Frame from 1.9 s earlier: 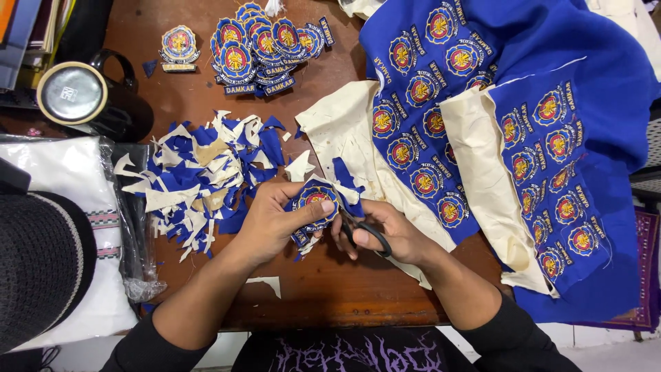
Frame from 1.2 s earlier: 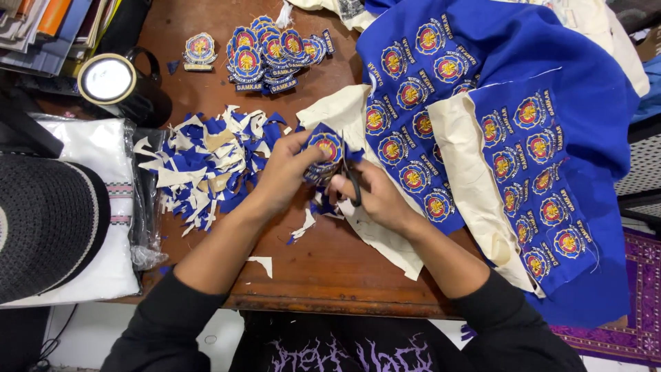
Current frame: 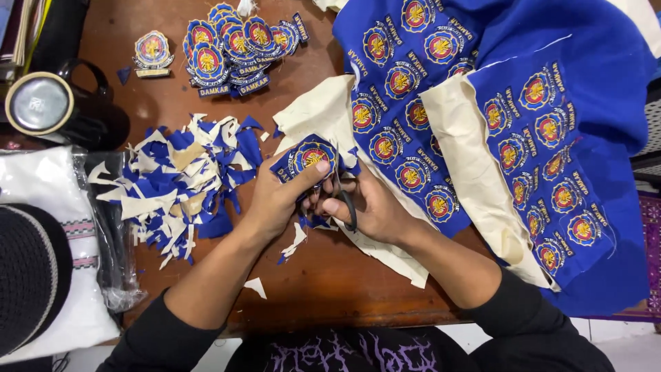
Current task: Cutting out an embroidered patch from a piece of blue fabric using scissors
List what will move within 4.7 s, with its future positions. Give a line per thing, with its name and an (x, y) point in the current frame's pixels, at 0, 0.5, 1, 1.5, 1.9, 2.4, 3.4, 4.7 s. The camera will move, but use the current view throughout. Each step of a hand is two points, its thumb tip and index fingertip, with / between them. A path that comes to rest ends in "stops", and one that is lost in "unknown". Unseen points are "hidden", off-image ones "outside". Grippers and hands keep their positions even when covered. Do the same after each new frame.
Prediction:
embroidered patch on blue fabric: (310, 162) (306, 155) (305, 161) (301, 168) (279, 141) (284, 150) (292, 159) (300, 170)
black-handled scissors: (341, 196) (334, 194) (332, 193) (336, 194) (323, 193) (329, 190) (338, 191) (354, 198)
left hand: (329, 163)/(323, 170) (322, 158)/(318, 173) (320, 164)/(316, 167) (317, 160)/(310, 162) (285, 133)/(286, 134) (292, 146)/(291, 140) (299, 152)/(302, 155) (325, 163)/(323, 173)
right hand: (326, 204)/(324, 168) (324, 218)/(315, 183) (322, 218)/(312, 199) (329, 209)/(329, 173) (324, 222)/(315, 182) (326, 206)/(320, 176) (338, 203)/(328, 185) (360, 214)/(324, 173)

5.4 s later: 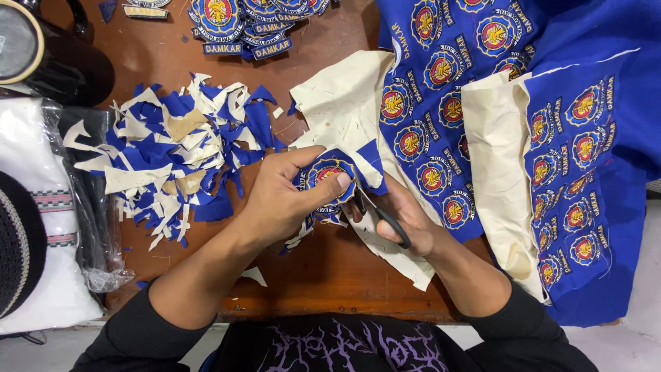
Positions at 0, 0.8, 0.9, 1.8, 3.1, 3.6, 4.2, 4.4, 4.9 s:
left hand: (346, 176)/(340, 186) (360, 180)/(355, 186) (356, 178)/(353, 182) (357, 180)/(354, 194) (354, 177)/(357, 185) (354, 175)/(355, 185) stops

